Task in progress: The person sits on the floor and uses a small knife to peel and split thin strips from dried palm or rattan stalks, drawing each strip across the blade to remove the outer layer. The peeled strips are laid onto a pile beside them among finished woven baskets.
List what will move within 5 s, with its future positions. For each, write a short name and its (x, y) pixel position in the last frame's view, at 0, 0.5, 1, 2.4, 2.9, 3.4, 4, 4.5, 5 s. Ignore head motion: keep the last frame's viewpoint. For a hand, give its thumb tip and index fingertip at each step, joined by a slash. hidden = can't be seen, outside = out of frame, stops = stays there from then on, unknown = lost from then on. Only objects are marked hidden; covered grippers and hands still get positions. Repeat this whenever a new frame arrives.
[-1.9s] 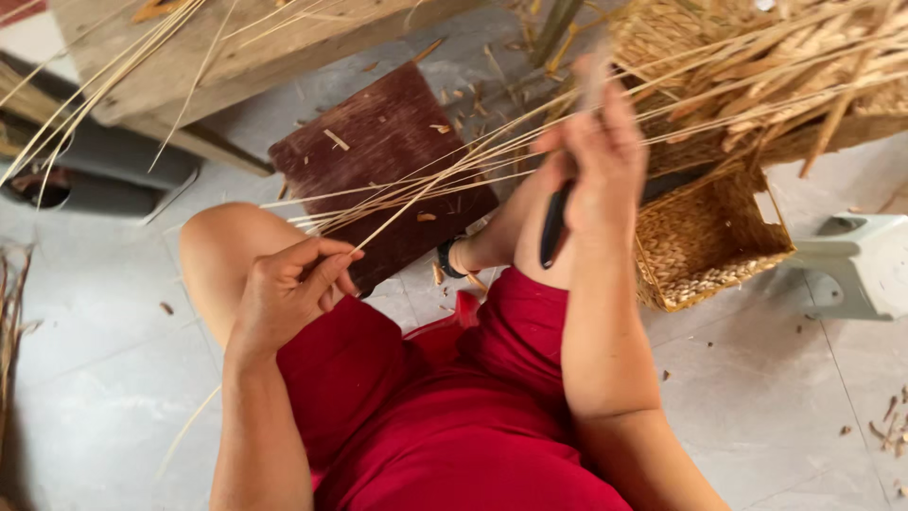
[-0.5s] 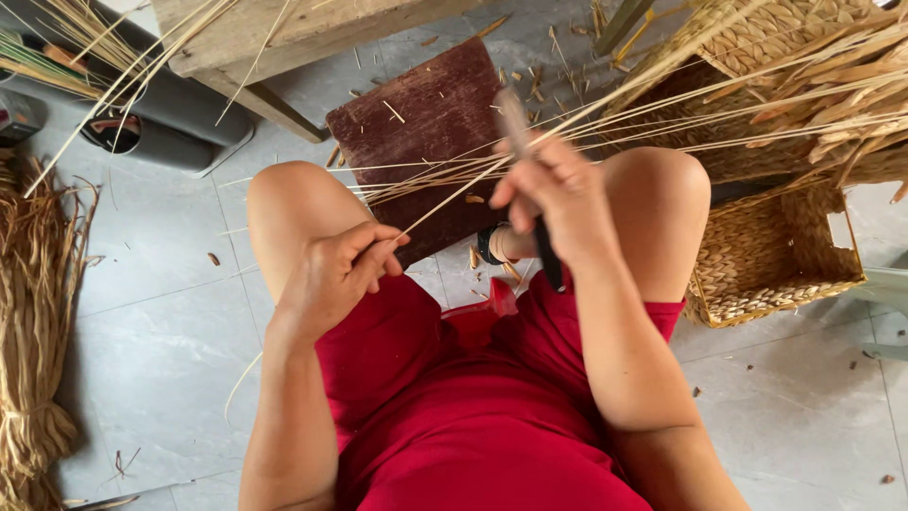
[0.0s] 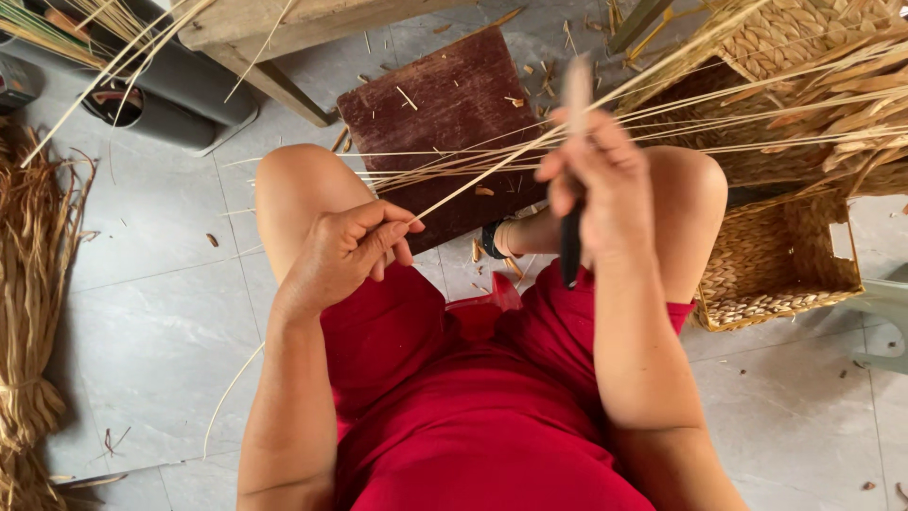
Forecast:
small black-handled knife: (573, 173) (582, 168) (588, 163) (560, 172) (609, 154) (591, 156) (598, 166) (695, 173) hidden
thin pale rattan strip: (508, 159) (501, 165) (497, 165) (485, 172) (497, 169) (501, 168) (502, 168) (565, 167) (565, 96)
left hand: (404, 224)/(418, 226) (405, 224)/(420, 222) (409, 221)/(426, 222) (426, 215)/(438, 213) (445, 204)/(451, 206) (461, 197)/(467, 200) (432, 214)/(436, 212) (351, 237)/(361, 224) (253, 177)/(253, 163)
right hand: (570, 136)/(557, 116) (570, 133)/(560, 107) (592, 122)/(584, 98) (552, 136)/(539, 113) (611, 107)/(610, 88) (578, 122)/(574, 106) (591, 130)/(589, 94) (724, 136)/(725, 109) unknown

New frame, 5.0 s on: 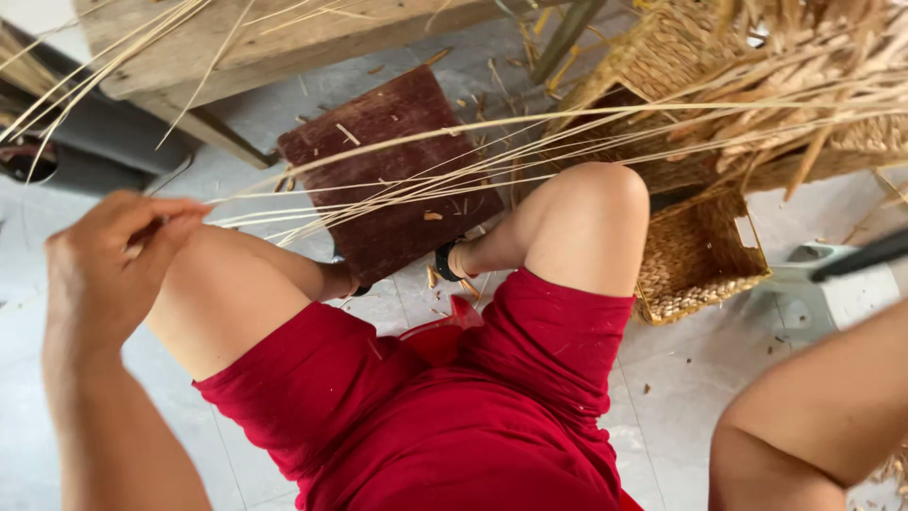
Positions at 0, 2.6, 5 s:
small black-handled knife: hidden (525, 182) (466, 297)
thin pale rattan strip: (497, 124) (192, 57) (217, 65)
left hand: (193, 223)/(192, 208) (199, 0)/(201, 3) (362, 292)/(363, 278)

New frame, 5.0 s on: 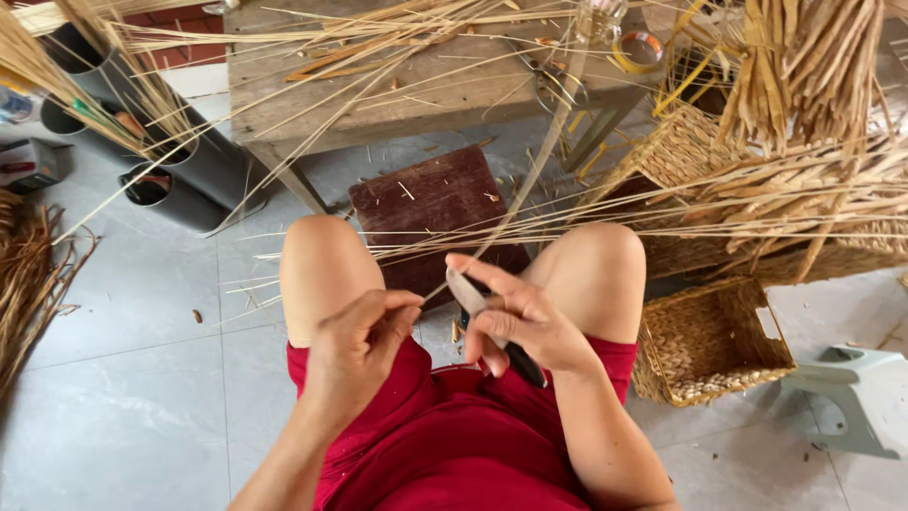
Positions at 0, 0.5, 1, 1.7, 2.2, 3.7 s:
small black-handled knife: (494, 326) (671, 290) (889, 246) (533, 348) (574, 284) (551, 291)
thin pale rattan strip: (525, 192) (603, 319) (560, 235) (541, 237) (531, 261) (508, 266)
left hand: (403, 311)/(406, 299) (366, 357)/(372, 343) (366, 361)/(373, 351) (462, 307)/(467, 301) (416, 334)/(426, 335) (385, 350)/(386, 352)

